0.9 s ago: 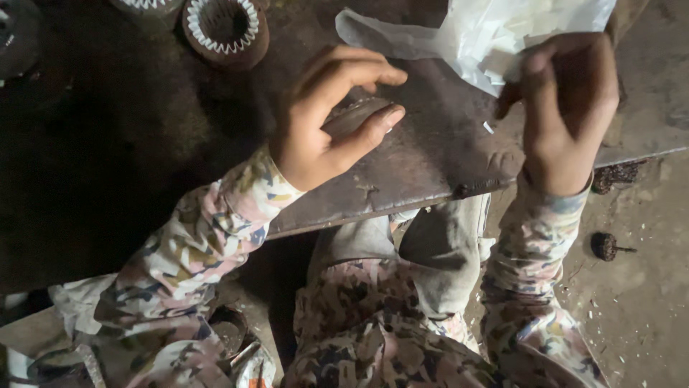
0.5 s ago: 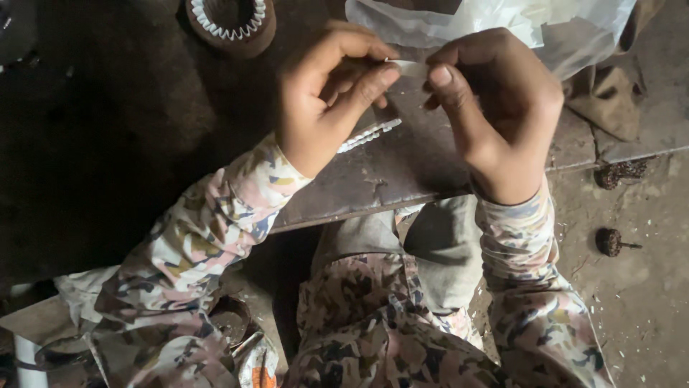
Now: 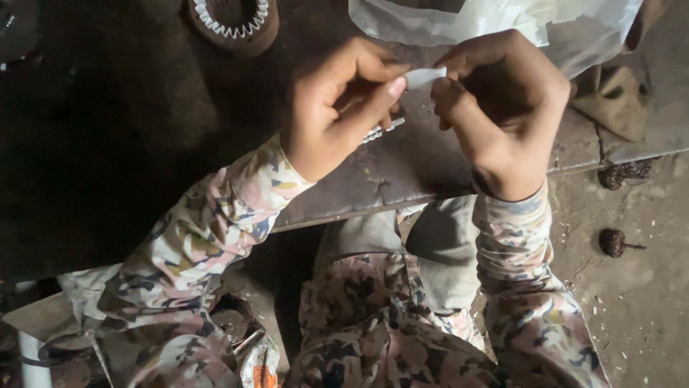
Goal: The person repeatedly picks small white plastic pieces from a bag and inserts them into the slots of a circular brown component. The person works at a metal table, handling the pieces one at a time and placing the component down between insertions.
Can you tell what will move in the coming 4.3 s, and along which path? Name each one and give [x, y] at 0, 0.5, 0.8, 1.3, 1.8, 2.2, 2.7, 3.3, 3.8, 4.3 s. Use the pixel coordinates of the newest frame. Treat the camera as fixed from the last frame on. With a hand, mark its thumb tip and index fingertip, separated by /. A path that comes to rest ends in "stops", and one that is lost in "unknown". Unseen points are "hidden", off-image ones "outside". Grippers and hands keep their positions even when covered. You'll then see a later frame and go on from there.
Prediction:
brown slotted ring with white inserts: [368, 125] [368, 125] [368, 125] [373, 114] [382, 107] [381, 98] [377, 92] [367, 91] [362, 88] [369, 89]
small white plastic piece: [424, 77] [396, 67] [419, 75] [453, 87] [395, 142] [387, 130] [383, 122] [381, 118] hidden hidden
left hand: [396, 85]/[389, 84] [375, 85]/[354, 81] [374, 86]/[344, 87] [394, 144]/[403, 77] [388, 139]/[387, 64] [395, 123]/[396, 55] [389, 100]/[385, 50] [379, 94]/[371, 50] [382, 94]/[372, 47] [383, 90]/[375, 48]
right hand: [445, 79]/[452, 69] [416, 81]/[420, 64] [395, 93]/[398, 70] [455, 101]/[468, 95] [395, 148]/[406, 138] [389, 135]/[398, 127] [384, 132]/[399, 118] [385, 127]/[391, 121] [382, 139]/[386, 117] [394, 133]/[388, 122]

